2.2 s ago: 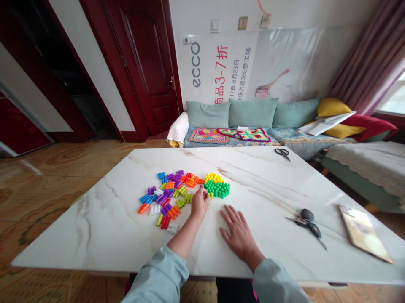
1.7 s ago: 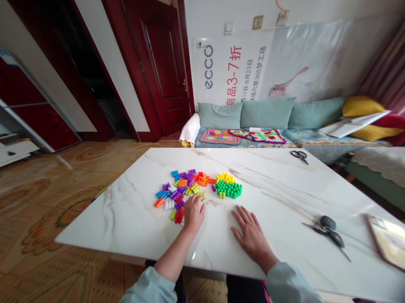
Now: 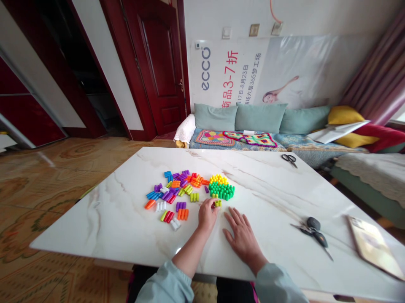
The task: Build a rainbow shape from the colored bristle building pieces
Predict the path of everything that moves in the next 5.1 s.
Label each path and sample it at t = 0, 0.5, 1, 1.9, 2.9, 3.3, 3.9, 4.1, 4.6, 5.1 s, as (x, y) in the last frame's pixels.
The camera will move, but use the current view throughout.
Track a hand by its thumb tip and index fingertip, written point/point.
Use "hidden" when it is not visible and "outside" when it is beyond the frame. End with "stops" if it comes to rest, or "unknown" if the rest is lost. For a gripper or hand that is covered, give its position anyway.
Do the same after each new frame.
lime green building piece: (194, 197) (194, 197) (194, 197) (194, 197) (203, 201) (207, 205) (209, 202) (209, 201) stops
left hand: (217, 208)/(218, 201) (213, 208)/(213, 201) (218, 207)/(222, 201) (219, 211)/(228, 210) (197, 205)/(203, 200) (208, 211)/(205, 204) (207, 207)/(209, 205) (207, 204)/(209, 201) (208, 206)/(210, 201) (204, 196)/(203, 191)

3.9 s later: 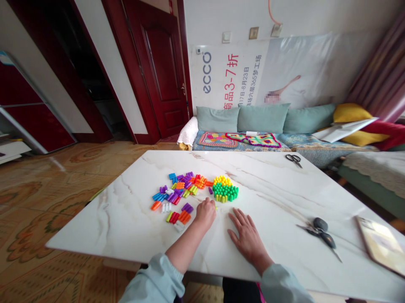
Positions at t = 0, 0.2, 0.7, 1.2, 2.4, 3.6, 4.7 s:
lime green building piece: hidden hidden (193, 190) (193, 190) (218, 213) (231, 214) (223, 205)
left hand: (212, 208)/(213, 206) (211, 205)/(213, 202) (213, 207)/(214, 202) (208, 197)/(207, 192) (214, 221)/(213, 208) (209, 228)/(208, 212) (209, 228)/(208, 212)

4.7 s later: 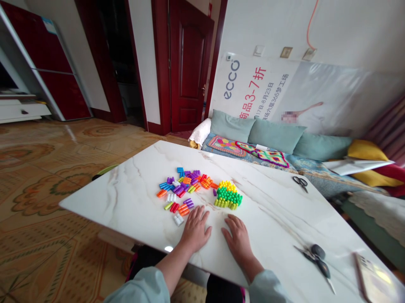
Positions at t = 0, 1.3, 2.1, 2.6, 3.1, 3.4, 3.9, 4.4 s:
lime green building piece: (234, 206) (234, 206) (234, 206) (234, 206) (223, 208) (223, 221) (224, 213) (222, 205)
lime green building piece: hidden (217, 209) (217, 228) (209, 219) stops
orange building piece: hidden (219, 212) (222, 225) (225, 223) (196, 189) stops
left hand: (209, 227)/(210, 212) (211, 206)/(217, 205) (211, 226)/(218, 226) (204, 220)/(206, 219) stops
right hand: (226, 227)/(225, 221) (220, 229)/(223, 217) (222, 228)/(223, 223) (228, 226)/(227, 226) (224, 213)/(221, 204) (225, 227)/(223, 220) (232, 216)/(228, 213) (228, 206)/(225, 205)

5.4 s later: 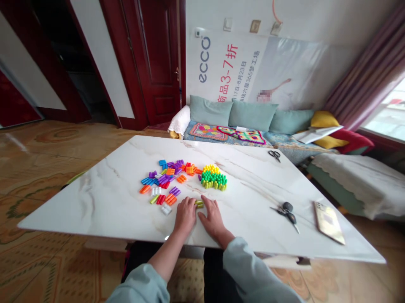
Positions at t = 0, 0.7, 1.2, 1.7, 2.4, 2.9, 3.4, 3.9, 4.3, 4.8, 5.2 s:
right hand: (203, 212)/(201, 197) (204, 211)/(201, 208) (199, 213)/(199, 212) stops

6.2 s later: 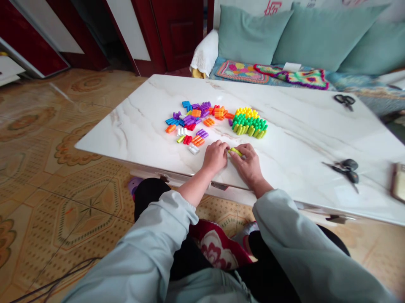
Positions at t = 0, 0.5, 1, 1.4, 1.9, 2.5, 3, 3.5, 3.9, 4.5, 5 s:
lime green building piece: (236, 152) (245, 147) (247, 136) (238, 130) stops
left hand: (224, 151)/(229, 150) (225, 151)/(229, 150) (224, 152)/(230, 150) (224, 151)/(229, 150) (224, 151)/(228, 150) (223, 151)/(229, 150) (225, 153)/(232, 151) (231, 166)/(234, 156) (229, 174)/(231, 162) (227, 176)/(230, 167) (223, 172)/(226, 171)
right hand: (233, 152)/(232, 151) (245, 149)/(246, 147) (247, 137)/(248, 136) (245, 148)/(239, 145) (243, 152)/(239, 140) (246, 151)/(246, 142) (245, 151)/(245, 140) (240, 160)/(237, 149) (239, 164)/(235, 153) (238, 168)/(234, 156) (237, 172)/(232, 158)

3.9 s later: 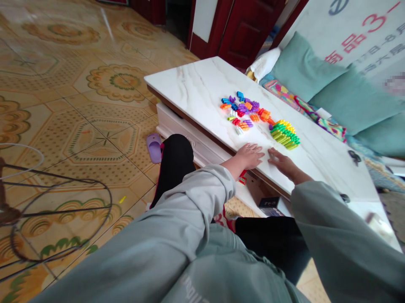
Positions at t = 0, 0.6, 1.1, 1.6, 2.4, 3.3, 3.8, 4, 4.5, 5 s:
left hand: (261, 161)/(264, 154) (259, 163)/(261, 158) (259, 157)/(259, 158) (260, 147)/(263, 139) (259, 148)/(263, 139) (258, 147)/(262, 139) (260, 147)/(264, 139) (261, 148)/(264, 140) (267, 121)/(273, 116) (265, 121)/(267, 119)
right hand: (268, 160)/(266, 151) (267, 162)/(265, 152) (265, 163)/(264, 152) (270, 156)/(270, 147) (274, 160)/(275, 150) (277, 161)/(275, 152) (276, 157)/(275, 151) (277, 155)/(273, 152) stops

